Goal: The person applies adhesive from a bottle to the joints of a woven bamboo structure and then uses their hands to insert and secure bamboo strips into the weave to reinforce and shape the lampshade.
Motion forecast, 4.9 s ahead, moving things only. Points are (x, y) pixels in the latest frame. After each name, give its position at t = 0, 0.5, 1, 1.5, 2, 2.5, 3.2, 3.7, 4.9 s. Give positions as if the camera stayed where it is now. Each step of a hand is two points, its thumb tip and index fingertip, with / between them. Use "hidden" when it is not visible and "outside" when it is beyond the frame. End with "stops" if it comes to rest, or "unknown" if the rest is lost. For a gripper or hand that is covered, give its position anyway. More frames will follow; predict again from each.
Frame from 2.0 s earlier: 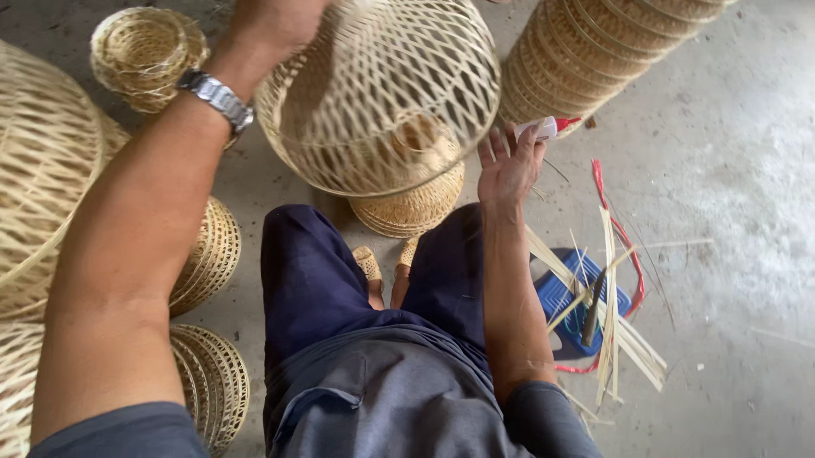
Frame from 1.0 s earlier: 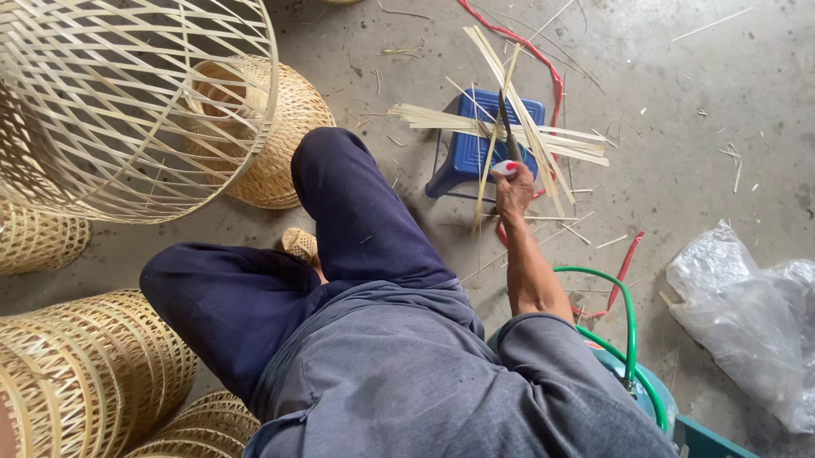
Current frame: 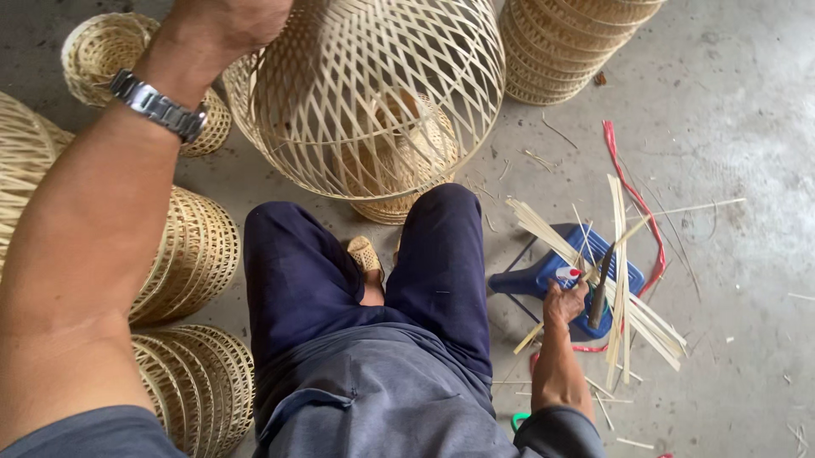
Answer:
open-weave bamboo lampshade: hidden hidden (306, 114) (307, 52) (307, 50) (247, 136) (273, 213) (254, 257) (262, 286)
right hand: (549, 272)/(580, 272) (522, 254)/(531, 252) (367, 49)/outside (393, 6)/outside (405, 43)/(408, 31) (382, 101)/(390, 93) (385, 136)/(394, 106) (357, 162)/(378, 91) (325, 349)/(325, 335)

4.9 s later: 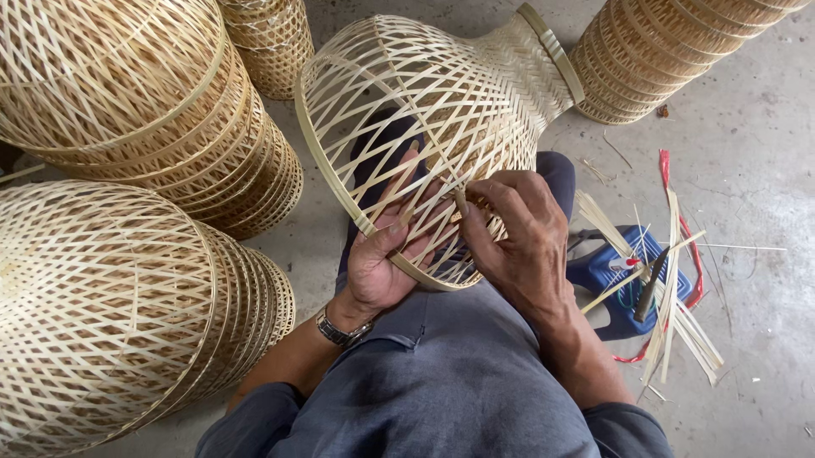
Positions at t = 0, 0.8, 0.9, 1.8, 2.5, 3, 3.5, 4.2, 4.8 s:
left hand: (401, 221)/(417, 158) (401, 228)/(414, 168) (402, 233)/(416, 164) (403, 235)/(407, 157) (408, 244)/(406, 166) (404, 241)/(405, 156) (410, 243)/(406, 157) stops

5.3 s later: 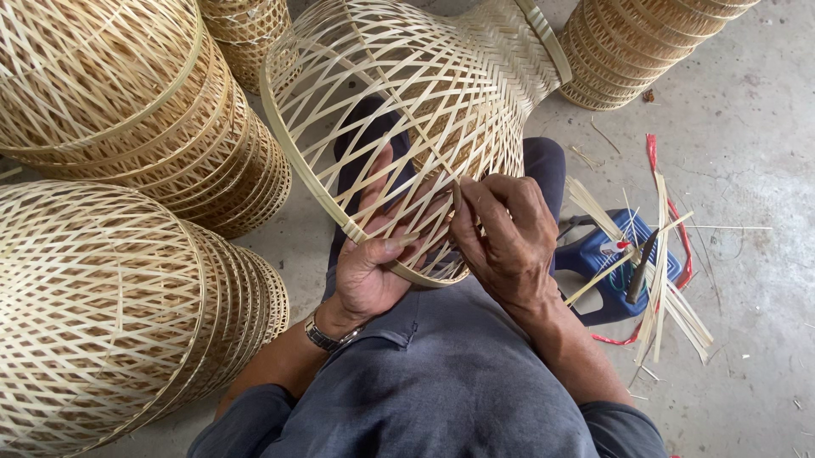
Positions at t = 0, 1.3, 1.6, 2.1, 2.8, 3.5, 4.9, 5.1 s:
right hand: (454, 199)/(465, 182) (467, 194)/(475, 177) (461, 195)/(469, 179) (454, 200)/(460, 171) (443, 219)/(444, 191) (437, 226)/(448, 185) (439, 182)/(449, 170) (444, 175)/(452, 173)

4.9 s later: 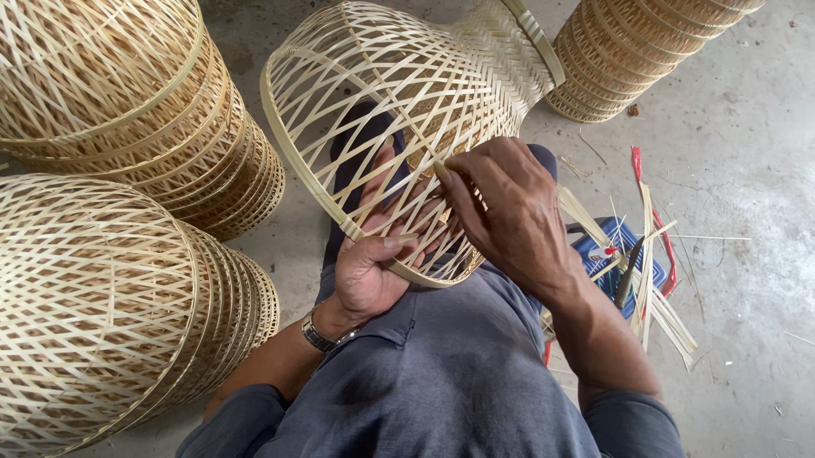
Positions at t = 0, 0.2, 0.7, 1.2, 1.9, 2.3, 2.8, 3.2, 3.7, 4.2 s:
right hand: (440, 181)/(451, 170) (446, 174)/(453, 173) (452, 170)/(466, 183) (455, 176)/(463, 184) (456, 180)/(461, 187) (468, 185)/(467, 179) (453, 182)/(460, 176) (476, 193)/(479, 184) (457, 196)/(464, 183) (496, 182)/(505, 173)

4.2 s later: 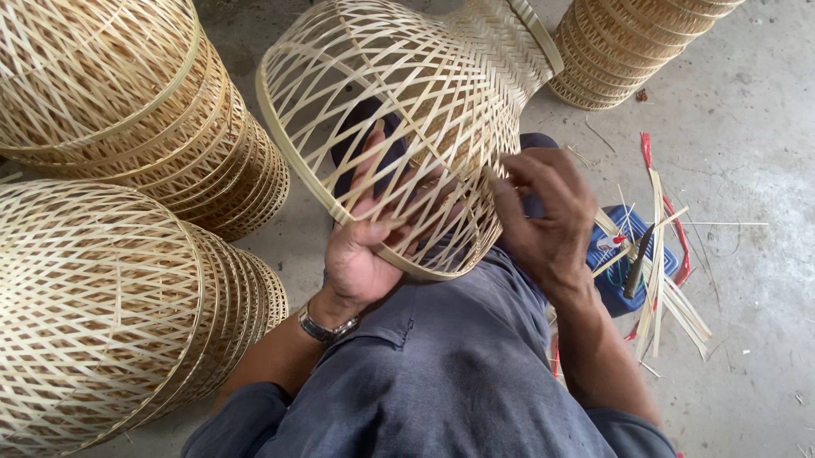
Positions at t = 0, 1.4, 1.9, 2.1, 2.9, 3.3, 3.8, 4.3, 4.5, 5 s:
open-weave bamboo lampshade: (400, 117) (464, 86) (452, 84) (450, 90) (456, 89) (461, 85) (459, 91) (462, 90) (460, 95) (454, 98)
glue bottle with red nozzle: (607, 242) (607, 242) (607, 242) (607, 242) (607, 242) (607, 232) (610, 240) (629, 156) (618, 102) (563, 80)
left hand: (384, 229)/(386, 131) (422, 128)/(452, 72) (415, 138)/(438, 83) (418, 137)/(440, 90) (421, 133)/(432, 84) (429, 132)/(437, 90) (425, 141)/(438, 99) (427, 145)/(449, 97) (428, 144)/(452, 98) (421, 148)/(447, 95)
right hand: (491, 175)/(500, 165) (461, 165)/(487, 111) (450, 172)/(476, 123) (468, 184)/(495, 142) (582, 262)/(599, 265) (581, 234)/(609, 243) (589, 239)/(602, 248) (610, 172)/(621, 178) (593, 132)/(609, 126) (555, 123)/(547, 101)

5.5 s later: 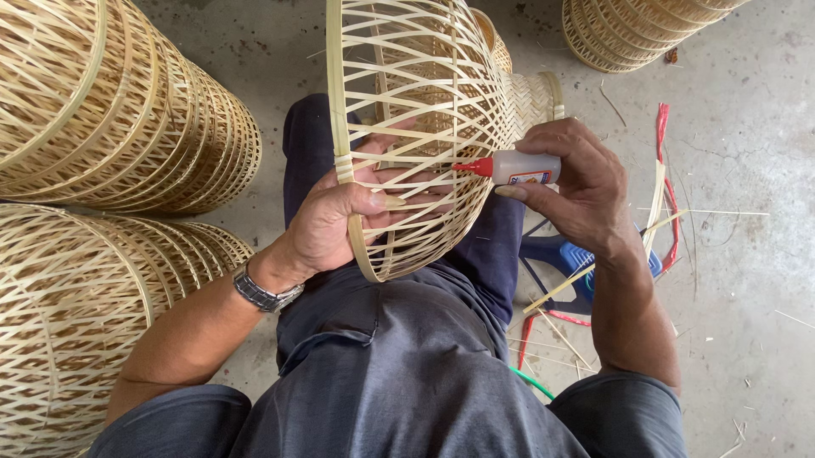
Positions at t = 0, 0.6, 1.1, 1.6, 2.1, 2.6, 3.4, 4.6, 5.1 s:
right hand: (505, 194)/(522, 146) (514, 186)/(526, 145) (514, 188)/(523, 145) (520, 184)/(528, 143) (510, 194)/(521, 148) (515, 189)/(525, 150) (513, 187)/(523, 148) (508, 194)/(519, 151) (517, 185)/(532, 151)

